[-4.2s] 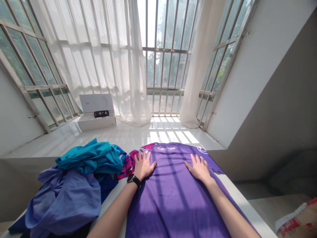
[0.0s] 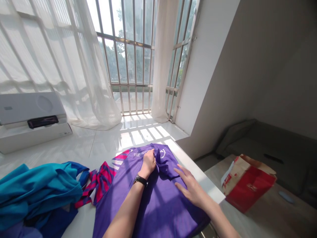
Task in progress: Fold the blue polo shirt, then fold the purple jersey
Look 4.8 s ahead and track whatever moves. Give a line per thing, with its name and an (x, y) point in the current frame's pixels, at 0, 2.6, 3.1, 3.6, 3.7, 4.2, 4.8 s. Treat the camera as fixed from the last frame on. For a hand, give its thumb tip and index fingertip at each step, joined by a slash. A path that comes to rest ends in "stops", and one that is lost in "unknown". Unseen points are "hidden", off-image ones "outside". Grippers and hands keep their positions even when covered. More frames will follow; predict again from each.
purple jersey with a pink striped sleeve: (154, 202) (161, 205) (156, 207) (155, 211) (151, 212) (163, 199) (159, 200)
left hand: (155, 156)/(158, 151) (164, 146)/(165, 143) (158, 170)/(158, 161) (148, 170)/(146, 161) (142, 174)/(140, 164) (150, 166)/(145, 156) (108, 184)/(108, 169)

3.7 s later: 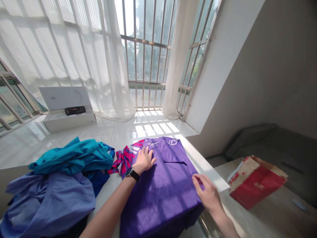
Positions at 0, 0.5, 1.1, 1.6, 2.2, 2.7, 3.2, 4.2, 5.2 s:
purple jersey with a pink striped sleeve: (163, 188) (173, 182) (172, 180) (175, 176) (175, 177) (172, 177) (177, 177) (179, 176) (175, 180)
left hand: (156, 160)/(154, 152) (162, 154)/(159, 146) (129, 163)/(129, 152) (129, 161)/(130, 149) (130, 152)/(130, 151) (143, 141)/(142, 143) (142, 148)/(144, 146) (162, 139)/(161, 141) (161, 155)/(157, 147)
right hand: (193, 180)/(192, 179) (178, 154)/(181, 148) (173, 153)/(175, 146) (148, 184)/(145, 181) (154, 192)/(151, 192) (136, 158)/(136, 153) (167, 149)/(164, 148) (172, 148)/(172, 145) (175, 151)/(177, 147)

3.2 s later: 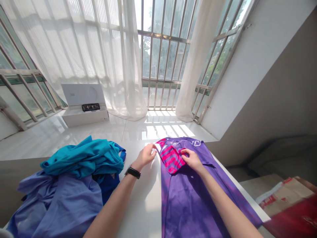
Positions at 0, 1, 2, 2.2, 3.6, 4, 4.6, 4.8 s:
purple jersey with a pink striped sleeve: (196, 192) (196, 191) (190, 193) (181, 194) (181, 189) (185, 189) (195, 197) (196, 200)
left hand: (155, 151)/(156, 149) (177, 142)/(175, 145) (175, 161)/(170, 151) (168, 163)/(165, 152) (169, 157)/(165, 147) (166, 144)/(163, 140) (160, 217)/(157, 215) outside/(154, 224)
right hand: (183, 155)/(180, 153) (189, 154)/(188, 151) (192, 158)/(194, 153) (188, 160)/(190, 157) (187, 152)/(190, 146) (191, 145)/(193, 137) unknown

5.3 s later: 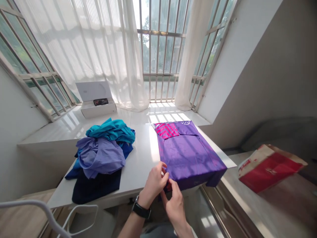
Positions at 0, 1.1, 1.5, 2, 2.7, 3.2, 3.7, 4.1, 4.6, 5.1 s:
purple jersey with a pink striped sleeve: (187, 154) (186, 153) (185, 153) (186, 153) (186, 154) (185, 154) (185, 154) (184, 156) (187, 161) (185, 160)
left hand: (167, 174)/(168, 169) (164, 146)/(167, 146) (163, 146)/(166, 146) (163, 145)/(164, 145) (163, 141)/(165, 142) (172, 144)/(169, 136) (168, 146)/(167, 138) (163, 200)/(159, 199) (170, 195)/(164, 196) (167, 203)/(164, 210)
right hand: (163, 188)/(165, 181) (172, 185)/(171, 188) (175, 194)/(174, 196) (175, 196)/(175, 201) (181, 201)/(181, 205) (202, 177)/(203, 173) (220, 174)/(223, 173) (217, 176)/(216, 172) (221, 190)/(217, 187) (219, 193)/(216, 193)

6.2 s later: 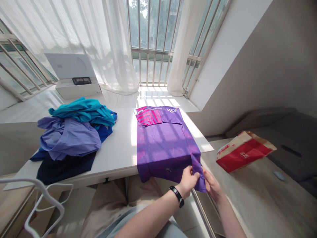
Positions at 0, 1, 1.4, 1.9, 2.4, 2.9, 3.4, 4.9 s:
purple jersey with a pink striped sleeve: (165, 142) (167, 145) (164, 153) (165, 153) (166, 166) (167, 138) (161, 140) (143, 134)
left hand: (200, 174)/(200, 173) (145, 176)/(145, 174) (135, 183)/(136, 182) (141, 201)/(140, 204) (128, 197)/(129, 197) (138, 130)/(136, 129) (147, 136)/(146, 127) (128, 122)/(130, 115)
right hand: (203, 169)/(197, 168) (192, 178)/(189, 177) (195, 189)/(191, 190) (197, 200)/(195, 200) (235, 199)/(227, 191) (196, 137)/(196, 133) (173, 138)/(176, 130) (162, 127)/(163, 121)

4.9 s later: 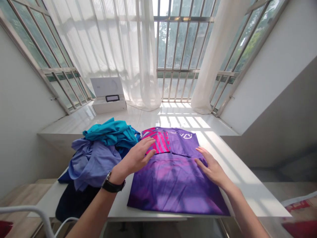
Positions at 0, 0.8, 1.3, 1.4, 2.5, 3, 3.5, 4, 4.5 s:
purple jersey with a pink striped sleeve: (174, 172) (174, 177) (179, 183) (180, 177) (177, 157) (176, 155) (175, 159) (179, 162) (175, 162)
left hand: (156, 151)/(158, 141) (140, 214)/(143, 191) (134, 212)/(140, 208) (137, 194)/(142, 195) (147, 139)/(146, 143) (148, 139)/(148, 133) (159, 152)/(158, 153) (173, 171)/(176, 166) (174, 175)/(176, 165)
right hand: (196, 159)/(195, 149) (218, 218)/(211, 199) (249, 210)/(241, 203) (245, 200)/(237, 194) (196, 143)/(195, 140) (197, 141)/(197, 139) (188, 149)/(191, 147) (186, 149)/(188, 148) (181, 151)/(181, 149)

